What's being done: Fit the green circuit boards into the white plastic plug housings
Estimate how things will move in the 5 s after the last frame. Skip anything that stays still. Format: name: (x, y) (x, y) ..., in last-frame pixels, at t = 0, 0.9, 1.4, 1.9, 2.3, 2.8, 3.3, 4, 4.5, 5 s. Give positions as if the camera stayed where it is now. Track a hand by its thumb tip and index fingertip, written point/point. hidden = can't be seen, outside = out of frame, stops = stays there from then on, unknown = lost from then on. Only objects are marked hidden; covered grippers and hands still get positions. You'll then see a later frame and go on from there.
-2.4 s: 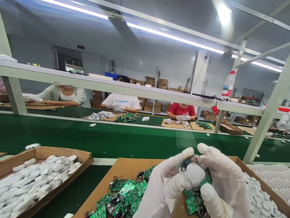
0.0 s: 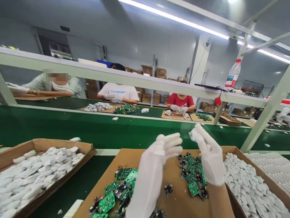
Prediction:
white plastic plug housing: (192, 135) (198, 146) (198, 146) (198, 146) (198, 146) hidden hidden hidden hidden hidden
green circuit board: hidden hidden hidden (171, 179) (191, 190) (181, 180) (175, 182) (175, 182) (178, 189) (179, 194)
left hand: (168, 132)/(177, 139) (164, 161)/(165, 154) (170, 156)/(167, 152) (171, 174)/(174, 171) (191, 186)/(192, 181) (180, 180)/(183, 169) (173, 172)/(177, 170) (176, 173)/(180, 168) (181, 180)/(183, 172) (181, 182)/(185, 180)
right hand: (195, 136)/(195, 125) (219, 139)/(221, 136) (245, 149)/(247, 145) unknown

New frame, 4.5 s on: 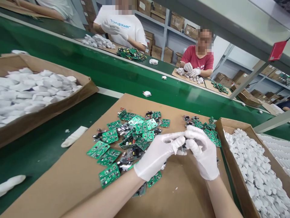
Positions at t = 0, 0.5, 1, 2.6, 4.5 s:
green circuit board: (184, 147) (184, 152) (184, 147) (183, 151) (185, 154)
white plastic plug housing: hidden hidden (187, 146) (187, 146) (186, 155)
left hand: (189, 139)/(191, 133) (190, 142)/(193, 140) (188, 137)/(192, 144) (185, 136)/(195, 143) (188, 147)/(195, 145)
right hand: (188, 141)/(186, 134) (187, 148)/(175, 132) (195, 140)/(175, 132) (201, 129)/(173, 137) (197, 147)/(175, 134)

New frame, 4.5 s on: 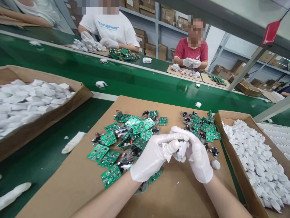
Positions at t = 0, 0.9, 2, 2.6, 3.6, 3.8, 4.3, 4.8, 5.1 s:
green circuit board: (180, 149) (182, 153) (178, 148) (174, 139) (176, 139) (174, 140) (175, 140) (170, 133) (168, 133)
white plastic plug housing: (181, 150) (182, 155) (181, 147) (173, 136) (174, 135) (173, 137) (174, 136) (168, 131) (167, 131)
white plastic plug housing: hidden hidden hidden hidden hidden (223, 124) (187, 136) (181, 137) (177, 140)
left hand: (181, 142)/(191, 139) (182, 147)/(192, 152) (186, 139)/(175, 156) (173, 130)/(179, 130) (173, 128)/(175, 132) (175, 127)/(179, 132) (174, 128)/(177, 134) (169, 123)/(174, 118) (165, 123)/(173, 122)
right hand: (191, 141)/(171, 130) (193, 144)/(172, 135) (170, 159)/(172, 136) unknown

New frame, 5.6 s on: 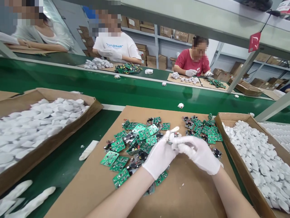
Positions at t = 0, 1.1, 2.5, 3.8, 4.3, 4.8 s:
green circuit board: (172, 140) (176, 140) (174, 143) (184, 146) (185, 147) (187, 144)
white plastic plug housing: (176, 145) (179, 138) (176, 139) (180, 145) (182, 145) (182, 143)
left hand: (170, 131)/(178, 127) (177, 133)/(183, 128) (174, 132)/(183, 130) (186, 141)/(176, 149) (182, 136)/(176, 151) (180, 134)/(179, 150)
right hand: (179, 145)/(173, 142) (186, 143)/(184, 138) (182, 151)/(178, 135) (178, 150)/(181, 128) (178, 152)/(185, 126) (180, 149)/(184, 128)

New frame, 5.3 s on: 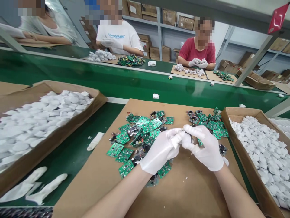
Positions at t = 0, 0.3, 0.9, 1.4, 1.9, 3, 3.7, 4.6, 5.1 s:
green circuit board: (188, 140) (187, 141) (185, 142) (184, 143) (188, 144) (182, 147) (181, 150) (181, 146) (182, 144)
white plastic plug housing: (186, 140) (184, 140) (188, 138) (187, 139) (188, 138) (186, 142) (185, 146) (186, 142) (184, 138)
left hand: (187, 130)/(181, 146) (190, 133)/(179, 145) (187, 134)/(180, 146) (182, 130)/(180, 145) (185, 131)/(181, 143) (184, 130)/(178, 146) (181, 136)/(180, 148) (176, 132)/(181, 150) (178, 130)/(184, 131)
right hand: (185, 142)/(184, 126) (180, 145)/(182, 125) (190, 142)/(183, 127) (190, 146)/(185, 128) (194, 140)/(185, 128) (183, 153)/(176, 129) (184, 153)/(174, 137) (188, 147)/(181, 127) (190, 146)/(196, 122)

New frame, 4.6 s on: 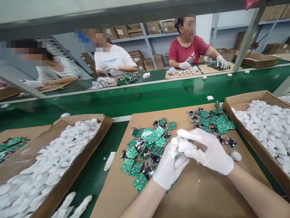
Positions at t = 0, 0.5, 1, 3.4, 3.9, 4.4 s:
green circuit board: (181, 151) (181, 149) (180, 143) hidden hidden hidden
white plastic plug housing: (185, 145) (182, 142) (179, 138) hidden hidden hidden
left hand: (173, 137)/(184, 154) (173, 136)/(182, 134) (171, 131)/(179, 135) (184, 136)/(186, 127) (186, 133)/(181, 120) (188, 130)/(191, 127)
right hand: (187, 151)/(177, 132) (188, 150)/(188, 125) (184, 146)/(184, 127) (287, 129)/outside unknown

